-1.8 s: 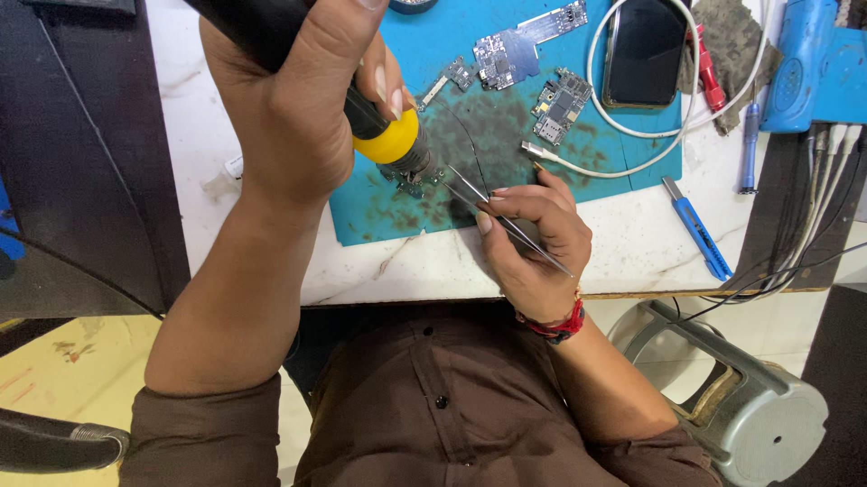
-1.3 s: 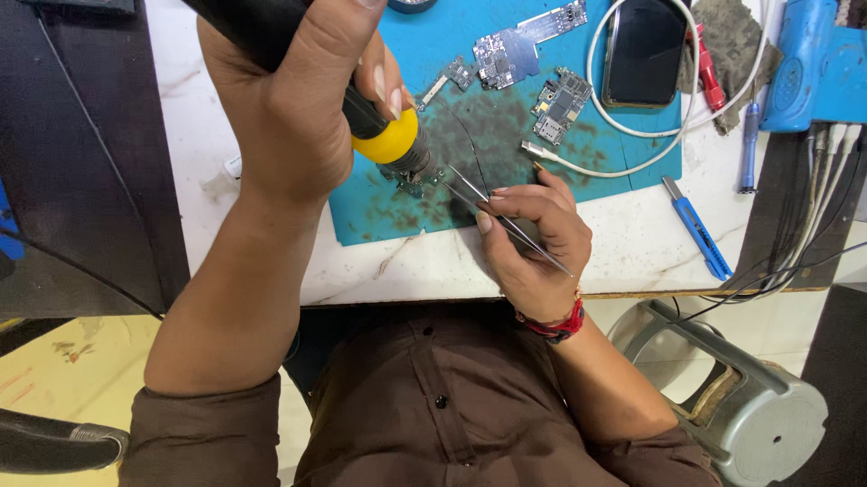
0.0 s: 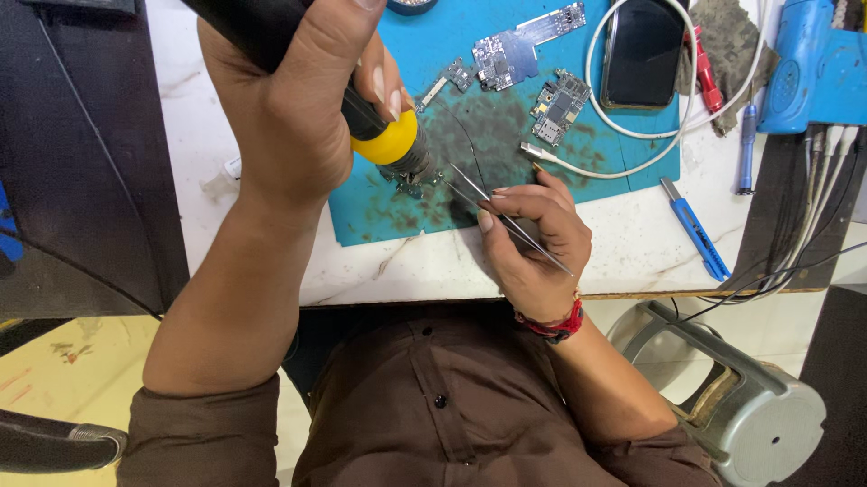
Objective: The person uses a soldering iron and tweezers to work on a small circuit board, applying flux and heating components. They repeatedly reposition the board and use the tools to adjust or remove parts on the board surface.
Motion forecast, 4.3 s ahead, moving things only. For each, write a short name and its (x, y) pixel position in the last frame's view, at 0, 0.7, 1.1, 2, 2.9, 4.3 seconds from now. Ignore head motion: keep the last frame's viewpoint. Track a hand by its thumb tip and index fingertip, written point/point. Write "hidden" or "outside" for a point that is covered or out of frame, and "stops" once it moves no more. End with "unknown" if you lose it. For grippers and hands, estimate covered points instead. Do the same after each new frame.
black and yellow hot air gun: (344, 100) (343, 100) (342, 100) (345, 100) (342, 99) (16, 327)
metal tweezers: (509, 225) (510, 224) (510, 224) (509, 223) (510, 222) (518, 242)
left hand: outside/(373, 52) outside/(371, 49) outside/(367, 51) outside/(372, 51) outside/(362, 48) (5, 378)/(86, 318)
right hand: (487, 216)/(495, 208) (487, 215)/(495, 208) (487, 217)/(495, 209) (486, 218)/(495, 208) (487, 216)/(495, 207) (496, 233)/(504, 225)

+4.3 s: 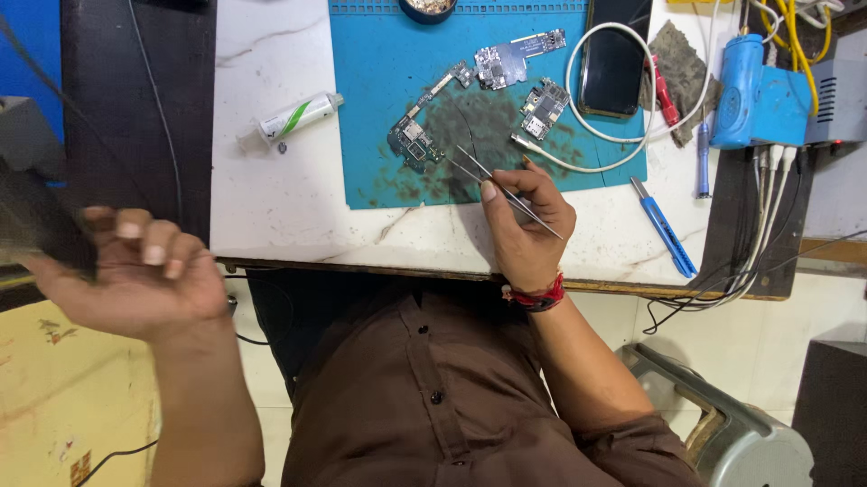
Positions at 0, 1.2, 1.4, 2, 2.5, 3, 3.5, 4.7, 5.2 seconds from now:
metal tweezers: (508, 195) (522, 179) (514, 179) (512, 165) stops
left hand: (21, 271)/(107, 228) (431, 177)/(398, 140) (429, 175)/(406, 143) (438, 178)/(410, 153) stops
right hand: (489, 186)/(496, 179) (508, 176)/(516, 163) (497, 178)/(506, 164) (498, 159)/(503, 146) (492, 161)/(500, 147) stops

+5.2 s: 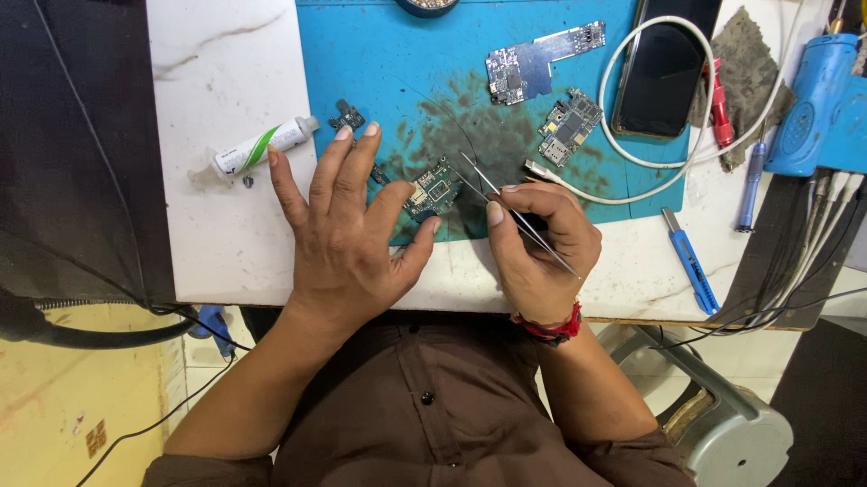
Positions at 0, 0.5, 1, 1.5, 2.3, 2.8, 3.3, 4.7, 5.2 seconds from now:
metal tweezers: (518, 216) (518, 217) (518, 218) (515, 215) (520, 209) (464, 283) (292, 192) (347, 216) (347, 218)
left hand: (436, 221)/(403, 194) (435, 220)/(402, 193) (435, 220)/(402, 193) (434, 219)/(402, 190) (434, 220)/(402, 186) (433, 252)/(449, 244) (368, 206)/(347, 187) (397, 195)/(389, 187) (398, 196)/(391, 190)
right hand: (497, 209)/(507, 198) (497, 208)/(506, 197) (497, 206)/(507, 195) (494, 207)/(503, 196) (496, 205)/(511, 193) (444, 288)/(460, 268) outside (484, 229)/(496, 224) (483, 230)/(496, 226)

